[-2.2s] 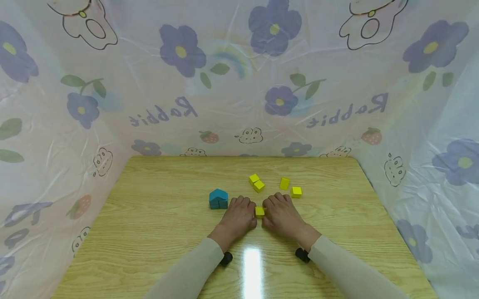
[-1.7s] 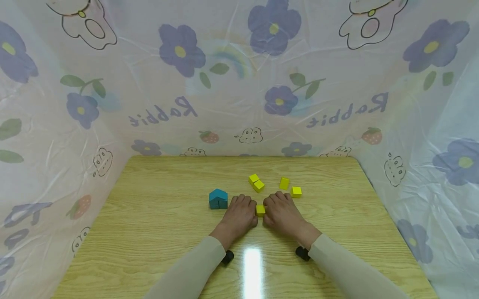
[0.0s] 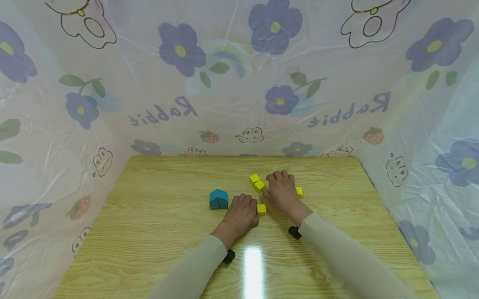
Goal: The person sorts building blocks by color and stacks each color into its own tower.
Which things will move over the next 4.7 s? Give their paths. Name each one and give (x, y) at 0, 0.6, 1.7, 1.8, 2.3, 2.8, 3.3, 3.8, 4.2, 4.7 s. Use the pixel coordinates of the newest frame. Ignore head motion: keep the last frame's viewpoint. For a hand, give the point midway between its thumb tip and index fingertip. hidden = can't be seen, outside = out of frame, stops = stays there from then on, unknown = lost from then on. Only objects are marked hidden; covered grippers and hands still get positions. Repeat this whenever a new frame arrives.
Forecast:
yellow cube block: (259, 185) (260, 185) (276, 191) (276, 192) (275, 204) (271, 208) stops
right hand: (268, 185) (266, 192) (283, 193) (284, 193) (282, 204) (277, 209) (276, 209) (274, 194) (269, 182) (260, 178)

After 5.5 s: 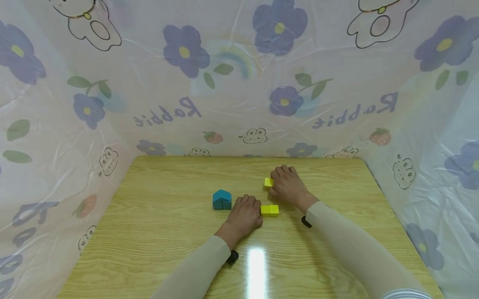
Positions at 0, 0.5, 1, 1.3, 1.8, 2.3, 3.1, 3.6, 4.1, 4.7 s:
yellow cube block: (269, 183) (272, 186) (269, 199) (267, 204) stops
right hand: (276, 183) (279, 187) (276, 201) (273, 207) (273, 208) (272, 207) (292, 195) (310, 194) stops

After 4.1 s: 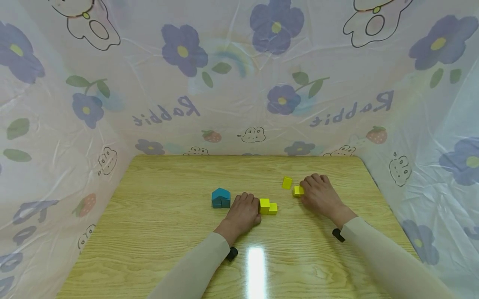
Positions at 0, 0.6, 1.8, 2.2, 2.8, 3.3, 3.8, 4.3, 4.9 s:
yellow cube block: (299, 192) (299, 192) (277, 202) (276, 203) stops
right hand: (305, 193) (305, 194) (283, 203) (282, 204) (281, 205) (280, 205) (289, 189) (295, 180) (293, 182)

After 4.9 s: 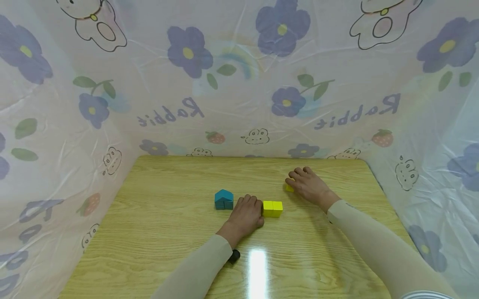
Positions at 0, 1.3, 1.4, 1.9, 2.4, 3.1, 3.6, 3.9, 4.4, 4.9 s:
yellow triangular block: (290, 187) (293, 184) (292, 184) (287, 184) (282, 186) (271, 202) stops
right hand: (296, 184) (302, 186) (301, 186) (296, 186) (291, 187) (280, 202) stops

